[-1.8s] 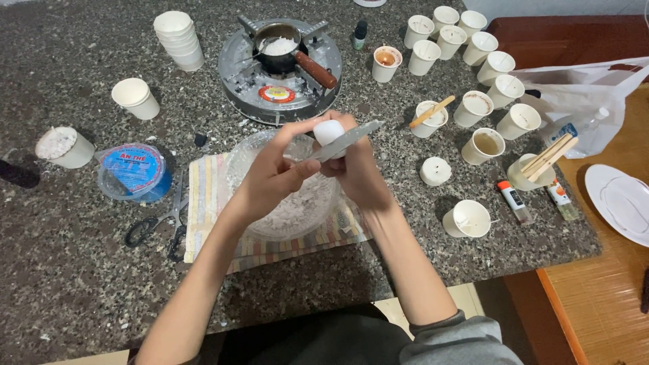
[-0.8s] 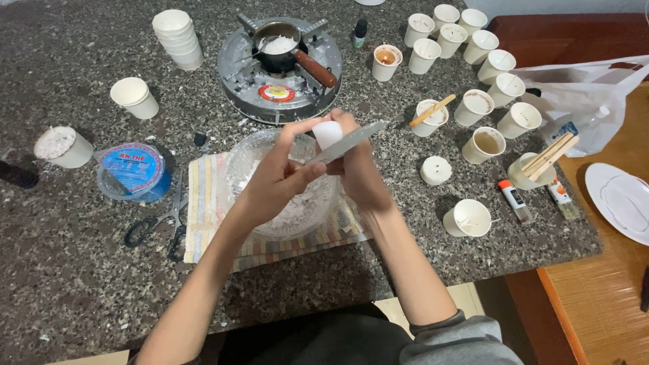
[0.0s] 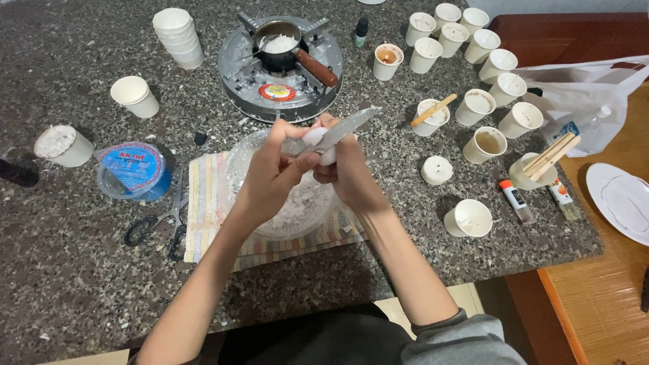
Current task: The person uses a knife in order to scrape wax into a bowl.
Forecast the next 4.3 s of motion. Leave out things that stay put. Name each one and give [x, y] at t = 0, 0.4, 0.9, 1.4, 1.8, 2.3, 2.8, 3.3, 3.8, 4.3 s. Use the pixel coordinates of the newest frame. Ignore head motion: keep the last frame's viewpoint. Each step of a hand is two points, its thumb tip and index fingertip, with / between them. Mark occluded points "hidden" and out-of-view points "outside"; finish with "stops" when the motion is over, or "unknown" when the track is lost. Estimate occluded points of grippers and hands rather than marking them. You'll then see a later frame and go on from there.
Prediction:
knife with orange handle: [319, 147] [325, 151] [324, 151] [326, 156] [320, 150] [302, 129] [260, 124] [266, 123] [272, 127] [321, 150]
white wax piece: [320, 144] [324, 140] [322, 141] [324, 139] [323, 144] [318, 145] [339, 132] [323, 131] [320, 126] [330, 129]
left hand: [317, 155]/[309, 138] [322, 162]/[317, 130] [321, 160]/[316, 134] [324, 165]/[320, 129] [319, 158]/[318, 127] [294, 137]/[308, 132] [273, 123]/[304, 120] [261, 117]/[281, 138] [248, 124]/[299, 134] [326, 165]/[321, 108]
right hand: [322, 116]/[313, 137] [328, 115]/[314, 133] [331, 116]/[319, 136] [332, 110]/[318, 131] [325, 116]/[315, 140] [319, 104]/[300, 143] [342, 104]/[314, 129] [331, 101]/[294, 122] [324, 100]/[301, 128] [336, 104]/[307, 136]

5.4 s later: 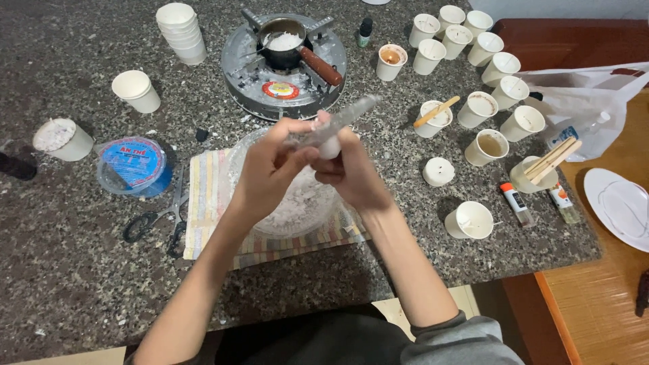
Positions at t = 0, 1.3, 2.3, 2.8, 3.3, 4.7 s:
knife with orange handle: [316, 137] [324, 149] [325, 147] [331, 156] [310, 137] [313, 134]
left hand: [317, 150]/[318, 132] [323, 161]/[321, 131] [322, 158]/[318, 124] [329, 165]/[319, 121] [312, 150]/[314, 125] [300, 143]/[317, 124]
right hand: [323, 105]/[311, 143] [329, 111]/[324, 136] [336, 113]/[325, 136] [348, 112]/[326, 128] [333, 114]/[316, 145] [339, 111]/[319, 134]

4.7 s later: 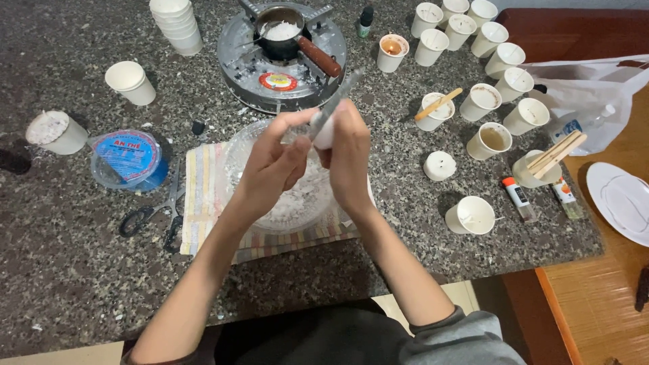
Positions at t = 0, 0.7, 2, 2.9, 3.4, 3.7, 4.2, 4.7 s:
knife with orange handle: [315, 127] [317, 130] [293, 112] [299, 117] [300, 119] [292, 118] [294, 115] [299, 118]
white wax piece: [323, 131] [327, 123] [312, 113] [313, 110] [307, 115] [300, 121] [309, 117] [310, 118]
left hand: [301, 136]/[319, 116] [313, 142]/[312, 105] [286, 126]/[296, 100] [293, 127]/[305, 101] [291, 129]/[298, 110] [283, 126]/[290, 118] [286, 122]/[299, 106] [292, 128]/[303, 111]
right hand: [342, 103]/[321, 126] [337, 104]/[312, 125] [316, 120]/[314, 93] [316, 112]/[305, 98] [314, 119]/[308, 96] [302, 125]/[299, 107] [307, 116]/[298, 102] [313, 103]/[312, 116]

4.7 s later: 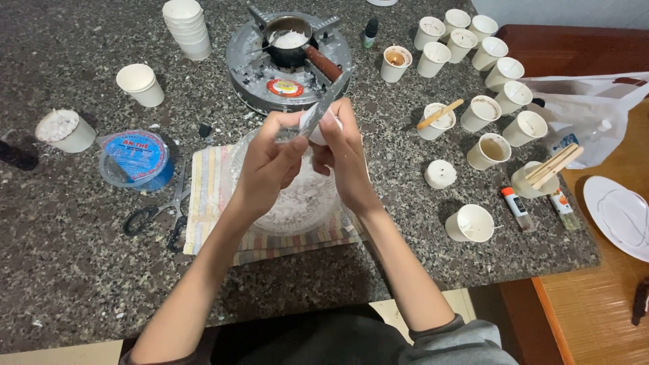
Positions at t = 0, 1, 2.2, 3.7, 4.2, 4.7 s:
knife with orange handle: [308, 126] [329, 149] [318, 135] [333, 153] [328, 146] [313, 132]
white wax piece: [319, 126] [340, 125] [324, 139] [331, 134] [323, 141] [319, 154]
left hand: [301, 135]/[312, 119] [326, 158]/[321, 107] [313, 144]/[325, 123] [329, 161]/[328, 116] [320, 155]/[322, 128] [306, 141]/[314, 141]
right hand: [323, 112]/[321, 124] [352, 104]/[321, 115] [331, 118]/[322, 129] [345, 114]/[340, 132] [336, 120]/[332, 138] [322, 123]/[313, 143]

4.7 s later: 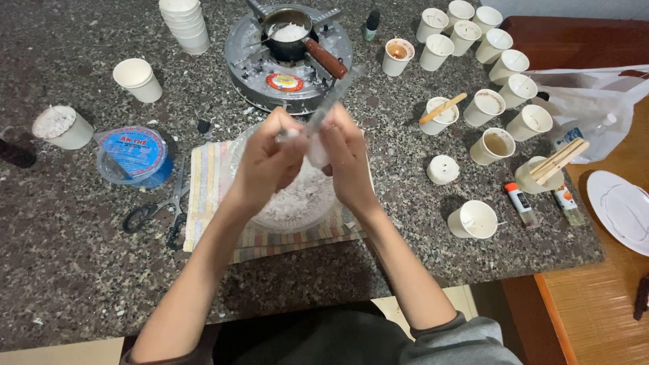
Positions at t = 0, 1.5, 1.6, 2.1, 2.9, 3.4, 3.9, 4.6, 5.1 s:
knife with orange handle: [311, 126] [333, 148] [333, 148] [325, 138] [322, 138] [319, 140] [308, 128] [266, 105] [278, 120]
white wax piece: [317, 148] [337, 123] [336, 124] [333, 126] [334, 131] [329, 131] [321, 140] [327, 100] [315, 107]
left hand: [304, 135]/[312, 135] [331, 157]/[333, 110] [331, 159]/[332, 110] [322, 146]/[329, 113] [316, 145]/[325, 118] [313, 145]/[323, 119] [298, 133]/[311, 129] [274, 114]/[276, 85] [276, 118]/[301, 100]
right hand: [320, 116]/[311, 136] [349, 102]/[328, 121] [352, 96]/[327, 123] [351, 106]/[333, 122] [355, 112]/[333, 120] [352, 109]/[332, 111] [346, 112]/[318, 136] [329, 104]/[320, 86] [339, 100]/[308, 105]

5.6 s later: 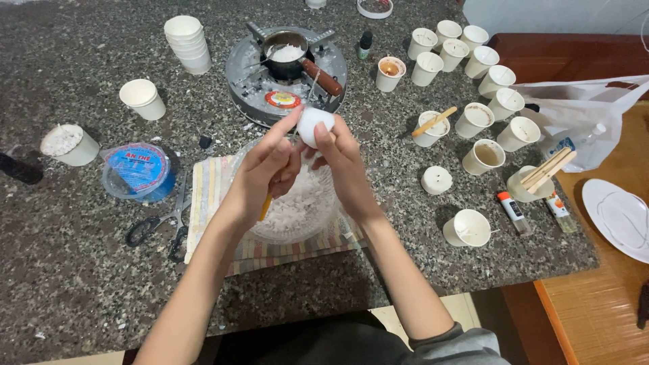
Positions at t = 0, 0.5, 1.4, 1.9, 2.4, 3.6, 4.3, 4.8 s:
knife with orange handle: [296, 137] [307, 143] [285, 128] [301, 136] [304, 141] [303, 138] [296, 136] [290, 131]
white wax piece: [315, 127] [325, 129] [301, 143] [316, 133] [312, 132] [316, 138] [319, 121] [316, 127]
left hand: [286, 139]/[304, 110] [302, 150]/[314, 115] [278, 138]/[297, 137] [294, 147]/[306, 122] [297, 150]/[308, 122] [295, 145]/[306, 133] [289, 139]/[305, 112] [284, 135]/[302, 111]
right hand: [320, 123]/[307, 123] [327, 126]/[322, 125] [296, 151]/[300, 143] [311, 138]/[309, 126] [314, 136]/[311, 121] [322, 132]/[316, 130] [321, 119]/[324, 104] [321, 122]/[318, 126]

